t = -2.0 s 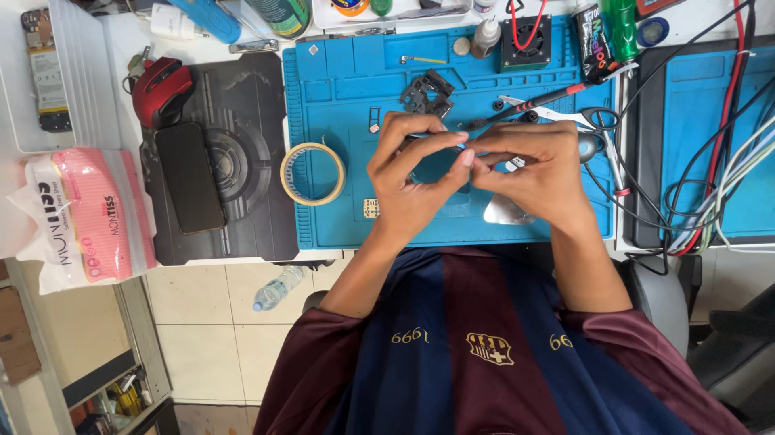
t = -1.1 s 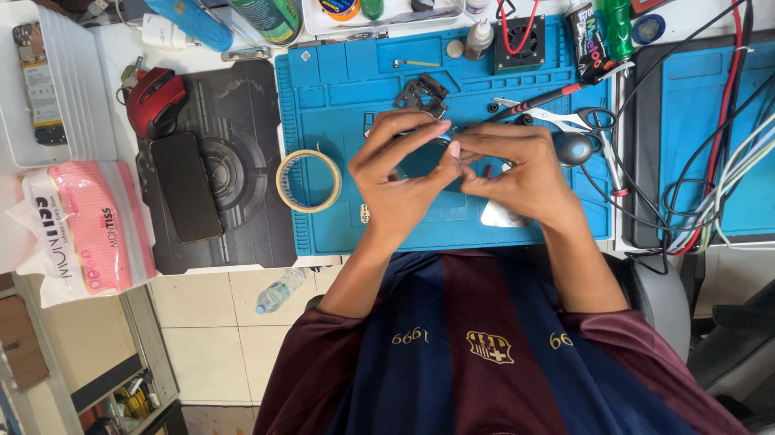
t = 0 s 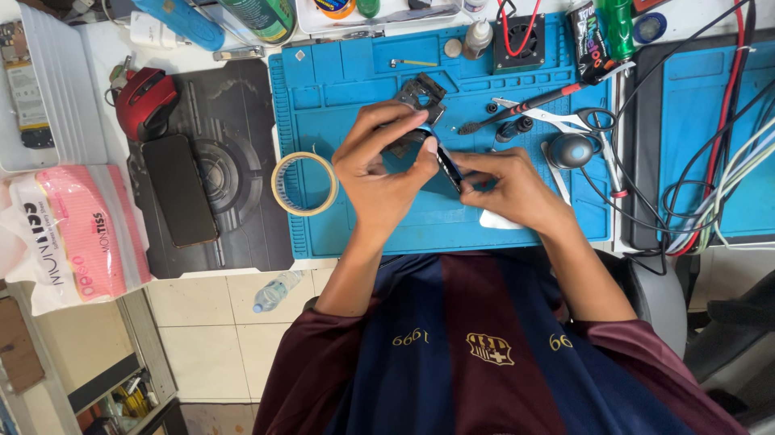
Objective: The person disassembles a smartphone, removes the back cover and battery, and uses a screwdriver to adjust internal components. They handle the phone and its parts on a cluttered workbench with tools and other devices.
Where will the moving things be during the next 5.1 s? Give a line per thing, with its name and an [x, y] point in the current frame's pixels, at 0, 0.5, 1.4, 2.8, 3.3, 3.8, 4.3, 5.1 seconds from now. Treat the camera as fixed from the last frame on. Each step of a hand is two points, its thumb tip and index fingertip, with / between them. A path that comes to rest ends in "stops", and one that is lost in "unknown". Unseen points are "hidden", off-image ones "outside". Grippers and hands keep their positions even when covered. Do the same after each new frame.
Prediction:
smartphone body with exposed battery: [436, 162] [404, 179] [367, 194] [391, 200] [408, 203] [415, 208] [436, 205] [437, 204]
phone back cover: [441, 157] [411, 148] [453, 135] [417, 123] [450, 114] [452, 117] [442, 121] [408, 116]
left hand: [433, 144]/[422, 113] [409, 162]/[400, 126] [301, 180]/[336, 151] [324, 205]/[351, 163] [404, 229]/[368, 157] [403, 241]/[370, 170] [426, 233]/[401, 185] [406, 237]/[404, 209]
right hand: [462, 192]/[445, 151] [459, 183]/[454, 153] [486, 176]/[467, 159] [484, 161]/[462, 137] [518, 155]/[496, 128] [520, 156]/[502, 127] [505, 156]/[488, 131] [454, 139]/[442, 115]

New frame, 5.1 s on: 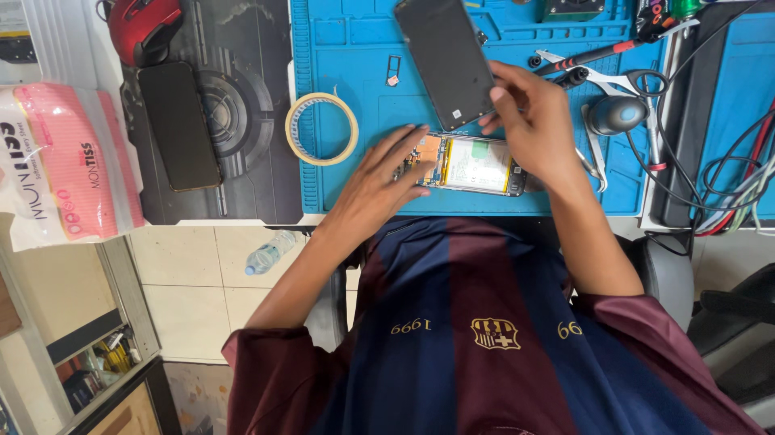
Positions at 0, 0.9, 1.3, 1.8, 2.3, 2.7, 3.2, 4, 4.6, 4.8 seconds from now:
smartphone body with exposed battery: [466, 163] [505, 171] [541, 158] [529, 143] [542, 120] [540, 115] [539, 124] [537, 115] [540, 121] [539, 122]
phone back cover: [447, 59] [440, 7] stops
left hand: [428, 197]/[430, 166] [474, 216]/[485, 177] [503, 196]/[520, 184] [524, 158]/[526, 123] [546, 117]/[545, 80] [548, 115]/[549, 76] [552, 117]/[550, 77] [578, 104]/[556, 59] [583, 109]/[554, 74] [582, 111]/[561, 72]
right hand: [494, 92]/[484, 63] [492, 210]/[484, 127] [516, 205]/[529, 105] [563, 155]/[525, 116] [572, 125]/[526, 106] [579, 119]/[520, 104] [579, 128]/[519, 128] [595, 102]/[505, 123] [600, 86]/[510, 109] [599, 88]/[512, 103]

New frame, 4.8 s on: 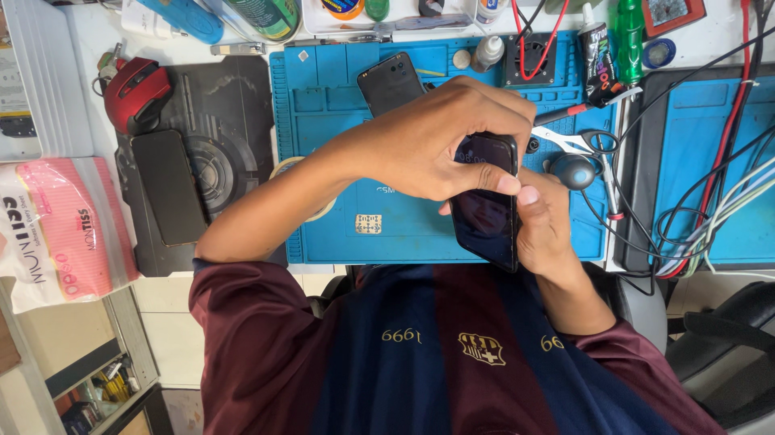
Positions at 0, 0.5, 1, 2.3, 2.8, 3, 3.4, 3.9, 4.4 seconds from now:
smartphone body with exposed battery: [486, 202] [487, 202] [487, 200] [483, 196] [482, 197] [479, 199] [470, 203] stops
left hand: [517, 202]/[501, 162] [516, 197]/[501, 162] [517, 197]/[502, 159] [521, 165]/[500, 150] [521, 163]/[495, 155] [518, 165]/[494, 157] [508, 164]/[486, 165] [517, 168]/[486, 167] [527, 167]/[484, 160]
right hand: [534, 178]/[468, 174] [537, 178]/[467, 173] [537, 175]/[468, 171] [529, 172]/[463, 180] [530, 183]/[458, 186] [526, 185]/[455, 187] [517, 193]/[447, 197] [521, 191]/[450, 189] [525, 184]/[451, 191]

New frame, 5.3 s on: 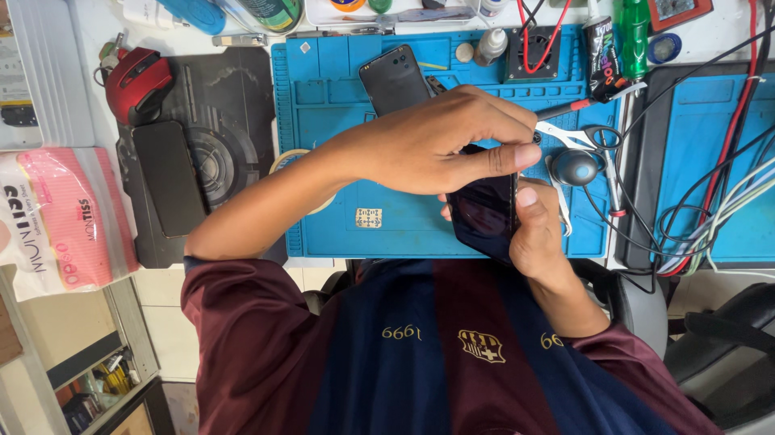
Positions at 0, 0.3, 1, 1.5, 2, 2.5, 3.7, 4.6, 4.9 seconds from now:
left hand: [537, 163]/[494, 156] [537, 163]/[492, 156] [536, 165]/[497, 160] [534, 162]/[492, 158] [532, 162]/[495, 159] [533, 165]/[492, 161] [522, 135]/[486, 146] [517, 139]/[488, 147] [514, 143]/[496, 152]

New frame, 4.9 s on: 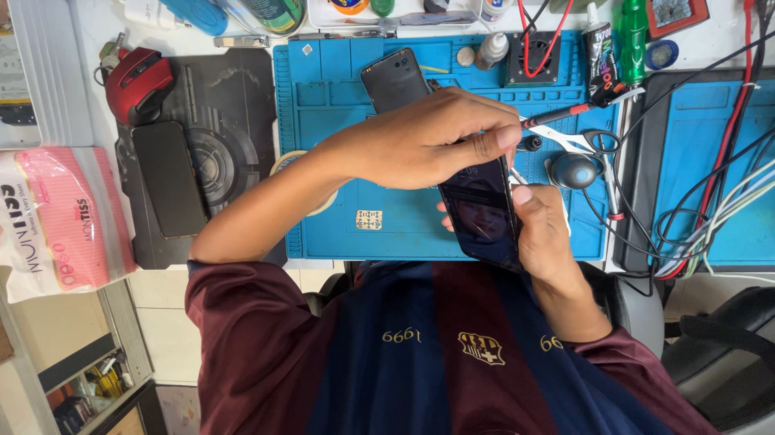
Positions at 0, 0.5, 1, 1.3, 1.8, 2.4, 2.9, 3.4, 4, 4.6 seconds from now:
smartphone body with exposed battery: [478, 203] [482, 202] [483, 201] [482, 202] [474, 217] [469, 258] [469, 251] [470, 242] stops
left hand: [515, 144]/[497, 153] [523, 140]/[489, 148] [522, 142]/[488, 149] [525, 142]/[494, 148] [518, 144]/[496, 170] [521, 196]/[490, 202] [523, 185]/[492, 195] [520, 170]/[483, 178] [526, 167]/[495, 178] [524, 162]/[494, 172]
right hand: [524, 183]/[463, 190] [526, 181]/[466, 186] [527, 181]/[467, 188] [525, 181]/[465, 186] [516, 206]/[461, 192] [507, 257]/[452, 230] [511, 246]/[455, 214] [514, 234]/[462, 198] [512, 231]/[459, 194] [519, 224]/[455, 181]

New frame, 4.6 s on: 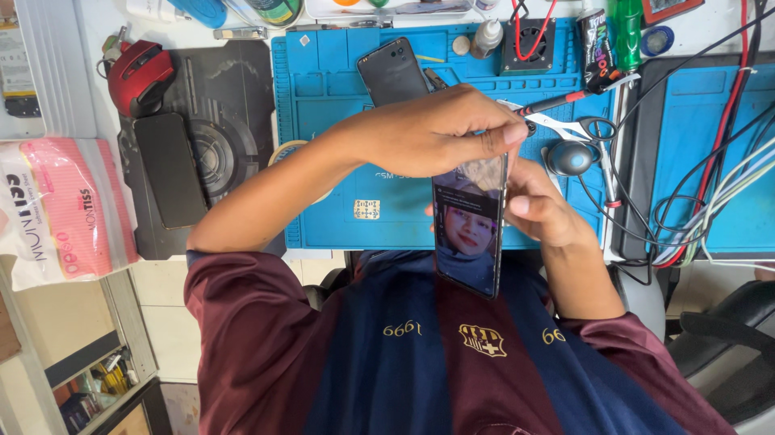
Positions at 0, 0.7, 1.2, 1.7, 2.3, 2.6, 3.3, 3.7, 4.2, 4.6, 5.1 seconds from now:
smartphone body with exposed battery: [469, 217] [463, 193] [444, 201] [433, 218] [432, 217] [431, 214] [426, 225] [429, 204] [435, 186] stops
phone back cover: [396, 77] [396, 77] [396, 77] [396, 77] [413, 103] [416, 103] [296, 92] [284, 83] [295, 91] stops
left hand: [520, 137]/[490, 154] [418, 202]/[438, 169] [413, 239]/[418, 217] [400, 218]/[409, 202] [410, 179]/[387, 49] [413, 180]/[390, 51] [340, 130]/[229, 58] [339, 119]/[230, 60] [352, 125]/[268, 70] [411, 214]/[405, 186] [395, 213]/[394, 181]
right hand: [516, 204]/[451, 167] [470, 232]/[478, 152] [460, 234]/[452, 172] [452, 250]/[438, 190] [450, 250]/[431, 195] [450, 249]/[431, 195] [447, 257]/[429, 205] [446, 234]/[436, 186] [452, 219]/[443, 164] [463, 218]/[467, 168] [467, 215]/[467, 166]

